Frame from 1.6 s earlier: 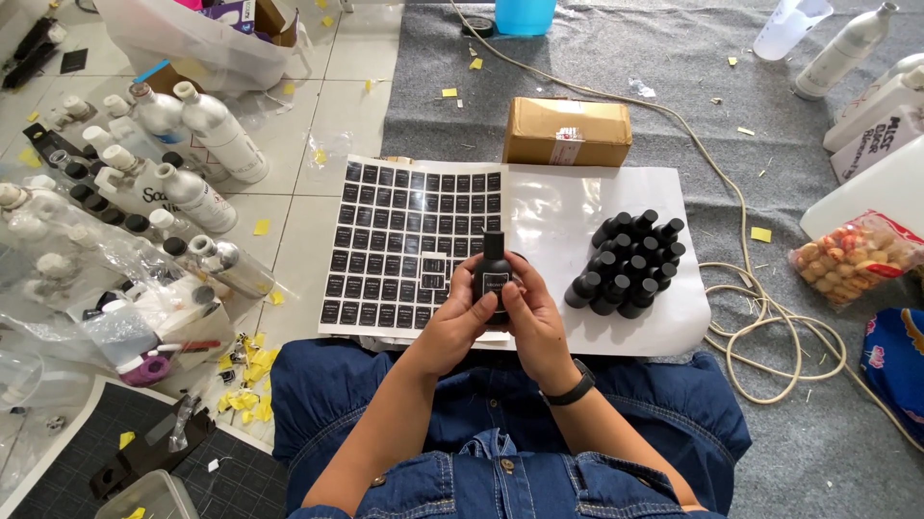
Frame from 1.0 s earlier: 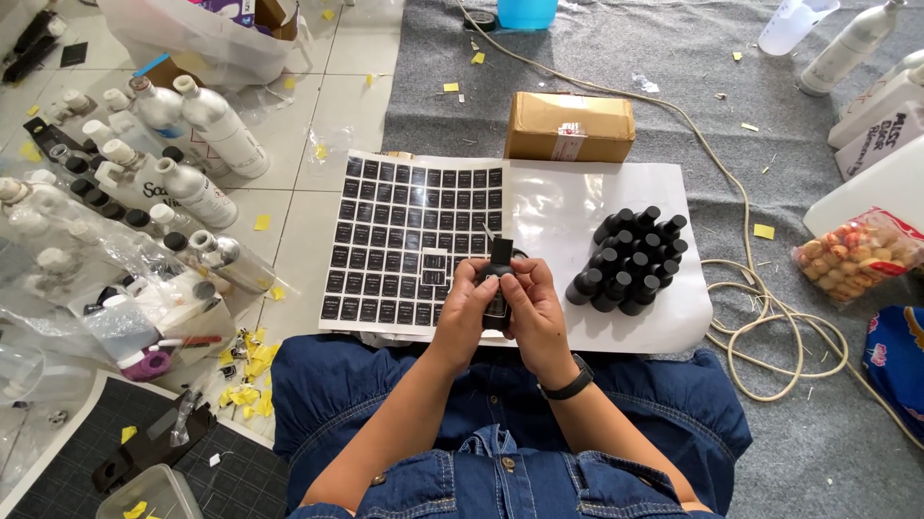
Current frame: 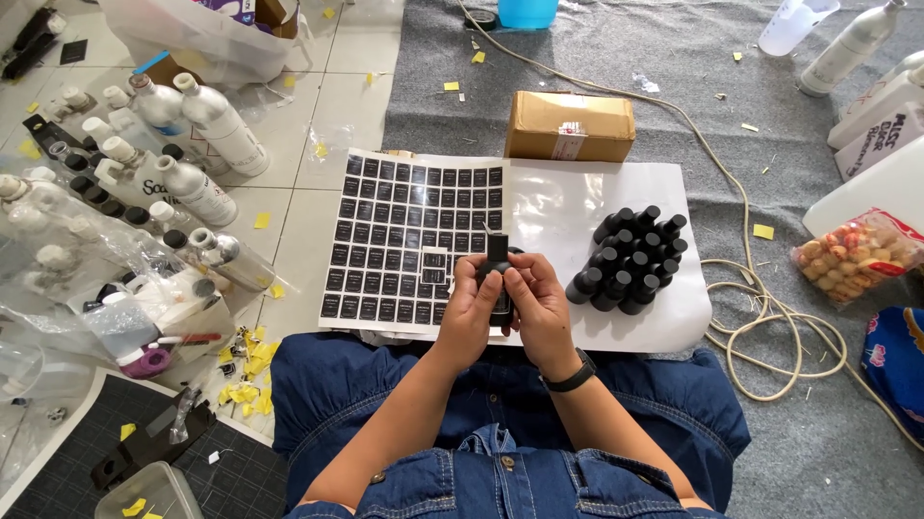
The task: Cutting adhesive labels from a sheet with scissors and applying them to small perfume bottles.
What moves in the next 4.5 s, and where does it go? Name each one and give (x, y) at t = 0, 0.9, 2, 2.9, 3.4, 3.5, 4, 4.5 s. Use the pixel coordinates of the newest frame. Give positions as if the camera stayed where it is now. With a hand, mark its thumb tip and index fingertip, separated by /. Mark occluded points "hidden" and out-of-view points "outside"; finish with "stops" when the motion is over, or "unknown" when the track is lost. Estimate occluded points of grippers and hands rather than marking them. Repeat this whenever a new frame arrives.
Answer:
left hand: (489, 271)/(499, 265) (481, 268)/(493, 261) (487, 274)/(492, 272) (474, 264)/(485, 258) (498, 296)/(487, 260) (498, 298)/(489, 262) (500, 302)/(487, 271) (482, 274)/(488, 269)
right hand: (517, 272)/(508, 260) (508, 277)/(508, 263) (509, 284)/(506, 265) (492, 306)/(497, 251) (512, 295)/(507, 252) (513, 296)/(507, 253) (514, 281)/(505, 257) (507, 279)/(503, 263)

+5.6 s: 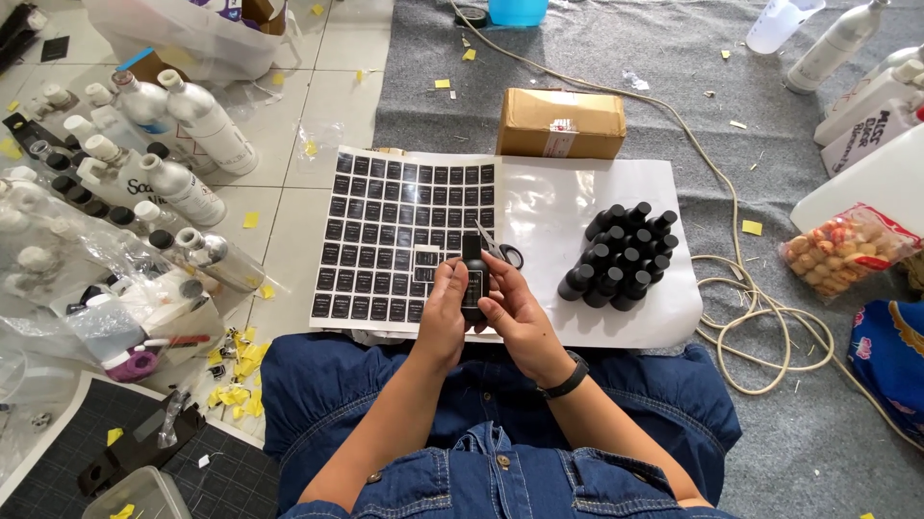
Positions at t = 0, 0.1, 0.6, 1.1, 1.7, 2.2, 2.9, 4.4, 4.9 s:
small black perfume bottle: (472, 275) (473, 275) (476, 283) (475, 293) (472, 285) (517, 218) (533, 187) (529, 176) (529, 176)
left hand: (457, 265)/(473, 264) (462, 263)/(476, 263) (479, 292)/(469, 276) (475, 312)/(466, 287) (473, 307)/(464, 283) (477, 323)/(460, 287) (475, 328)/(460, 285) (470, 318)/(455, 283) (440, 292)/(448, 269)
right hand: (482, 300)/(486, 252) (485, 298)/(486, 249) (483, 317)/(487, 264) (482, 319)/(484, 278) (477, 297)/(482, 268) (511, 227)/(535, 209) (527, 195)/(551, 175) (523, 199)/(562, 173) (466, 293)/(476, 258)

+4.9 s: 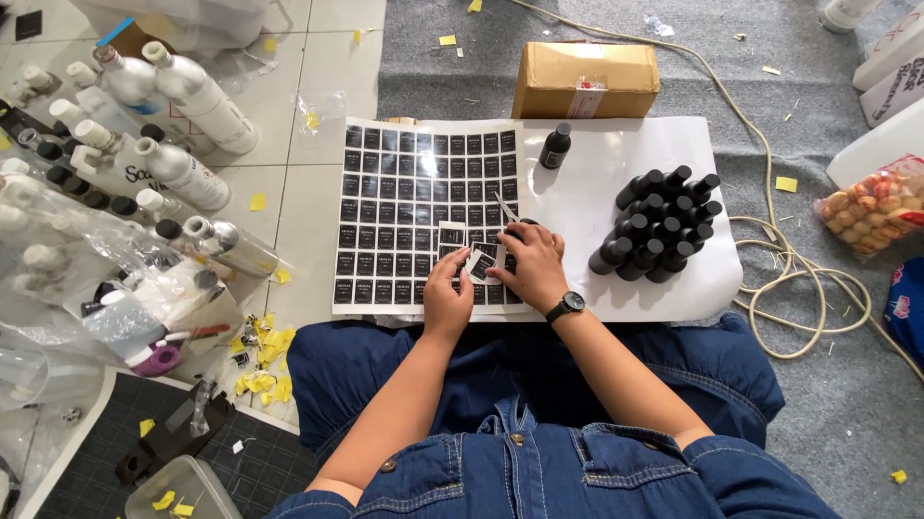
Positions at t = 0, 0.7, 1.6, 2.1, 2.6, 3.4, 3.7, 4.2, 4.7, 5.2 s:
cut-out black label: (487, 264) (516, 237) (489, 245) (501, 250) (452, 264) (441, 265) (439, 264) (443, 267) (448, 268) (505, 299)
cut-out black label: (474, 267) (492, 243) (455, 243) (418, 239) stops
left hand: (464, 274)/(471, 251) (461, 266)/(465, 258) (442, 252)/(438, 248) (420, 255)/(400, 238) (437, 255)/(439, 260) (424, 255)/(428, 261) (423, 255)/(426, 260) (425, 255)/(427, 262) (427, 257)/(429, 263) (486, 283)/(483, 287)
right hand: (489, 273)/(498, 236) (523, 237)/(529, 228) (497, 239)/(498, 230) (507, 242)/(510, 232) (474, 264)/(473, 250) (478, 279)/(459, 271) (494, 299)/(475, 305) (514, 310)/(515, 309) (526, 297)/(521, 280) (520, 314)/(513, 300)

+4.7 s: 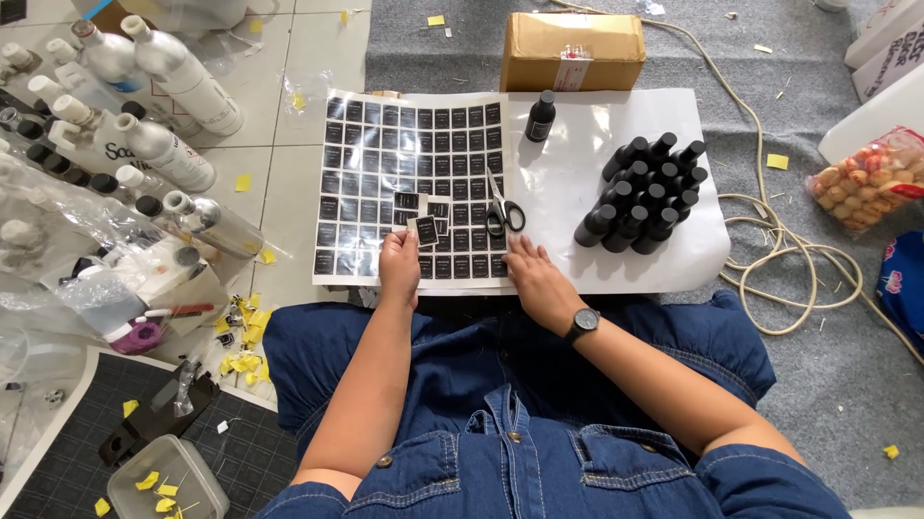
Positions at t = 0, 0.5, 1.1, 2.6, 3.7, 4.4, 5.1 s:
black-handled scissors: (501, 206) (501, 206) (501, 206) (624, 125) (656, 186) (671, 181) (605, 197)
cut-out black label: (426, 231) (482, 261) (482, 262) (493, 153) (540, 208) (541, 183) (518, 163)
left hand: (412, 231)/(414, 237) (471, 258)/(469, 262) (471, 259)/(470, 264) (479, 141)/(475, 145) (534, 194)/(518, 179) (537, 185)/(530, 194) (515, 171)/(508, 175)
right hand: (512, 272)/(507, 255) (505, 288)/(498, 274) (516, 295)/(511, 296) (545, 157)/(542, 143) (558, 208)/(576, 191) (569, 199)/(583, 185) (540, 231)/(539, 208)

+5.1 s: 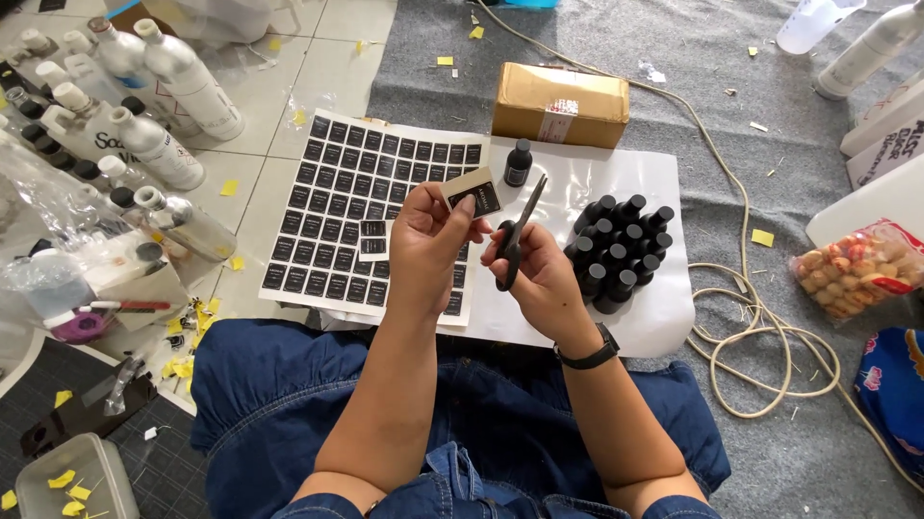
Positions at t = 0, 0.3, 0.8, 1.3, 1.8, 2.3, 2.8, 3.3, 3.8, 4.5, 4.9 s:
black-handled scissors: (517, 234) (512, 245) (501, 252) (500, 253) (503, 254) (502, 254) (505, 254) (503, 254) (506, 252) (511, 258) (512, 259)
cut-out black label: (472, 193) (463, 202) (465, 205) (463, 203) (471, 207) (471, 210) (470, 212) stops
left hand: (468, 200)/(462, 203) (464, 209)/(455, 214) (466, 212)/(452, 223) (465, 211)/(452, 225) (478, 218)/(460, 230) (477, 219)/(461, 231) (478, 218)/(462, 232) (477, 222)/(458, 233) (475, 220)/(456, 234) (470, 223)/(450, 235) (469, 226)/(450, 236)
right hand: (490, 262)/(494, 240) (489, 287)/(488, 234) (483, 288)/(485, 266) (484, 288)/(483, 270) (487, 284)/(485, 271) (484, 287)/(484, 267) (487, 285)/(485, 262) (485, 287)/(488, 268) (488, 290)/(496, 270) (500, 299)/(513, 280) (503, 299)/(518, 284)

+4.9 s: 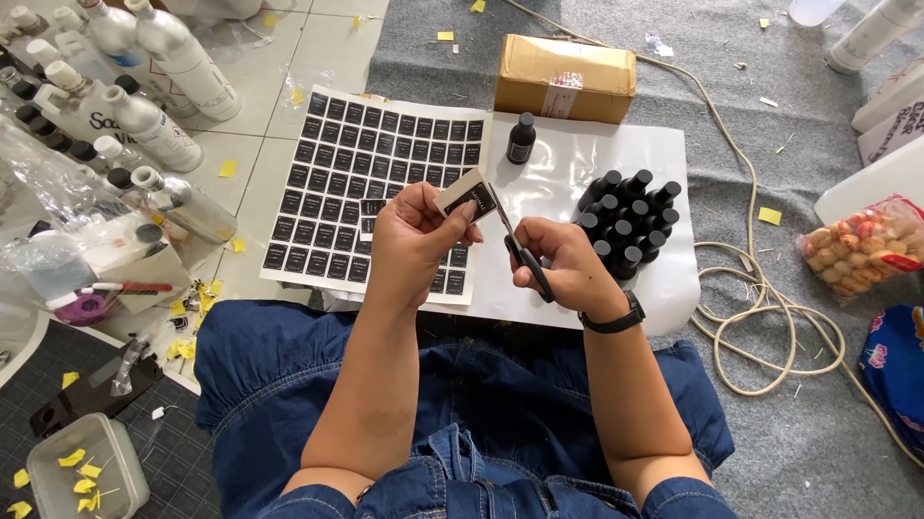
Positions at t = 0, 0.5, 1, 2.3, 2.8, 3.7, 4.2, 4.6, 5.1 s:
black-handled scissors: (515, 241) (516, 241) (516, 242) (492, 243) stops
cut-out black label: (466, 196) (464, 198) (462, 198) (446, 196) (458, 203) stops
right hand: (507, 281)/(522, 267) (510, 281)/(524, 269) (508, 279)/(524, 271) (482, 283)/(498, 273) stops

